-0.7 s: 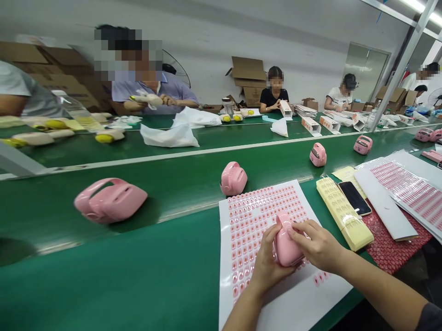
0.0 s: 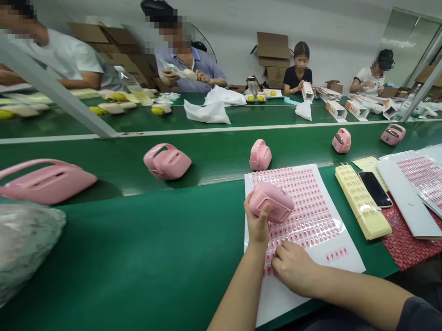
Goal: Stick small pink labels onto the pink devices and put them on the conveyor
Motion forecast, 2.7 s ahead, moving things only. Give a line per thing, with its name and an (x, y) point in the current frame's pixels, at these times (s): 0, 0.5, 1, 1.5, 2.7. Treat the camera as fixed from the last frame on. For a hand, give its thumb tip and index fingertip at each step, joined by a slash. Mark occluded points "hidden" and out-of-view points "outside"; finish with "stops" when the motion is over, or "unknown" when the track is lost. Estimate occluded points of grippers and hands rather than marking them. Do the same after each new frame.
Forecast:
pink device with handle: (271, 202) (267, 205) (256, 201) (266, 204) (270, 205)
small pink label: hidden hidden (286, 212) (276, 207) hidden
left hand: (266, 203)/(255, 192) (245, 200)/(259, 191) (235, 207)/(251, 190) (245, 209)/(264, 193) (253, 210)/(267, 192)
right hand: (274, 264)/(276, 269) (271, 267)/(274, 273) (287, 211)/(285, 215) (275, 210)/(273, 213) (282, 205)/(281, 215)

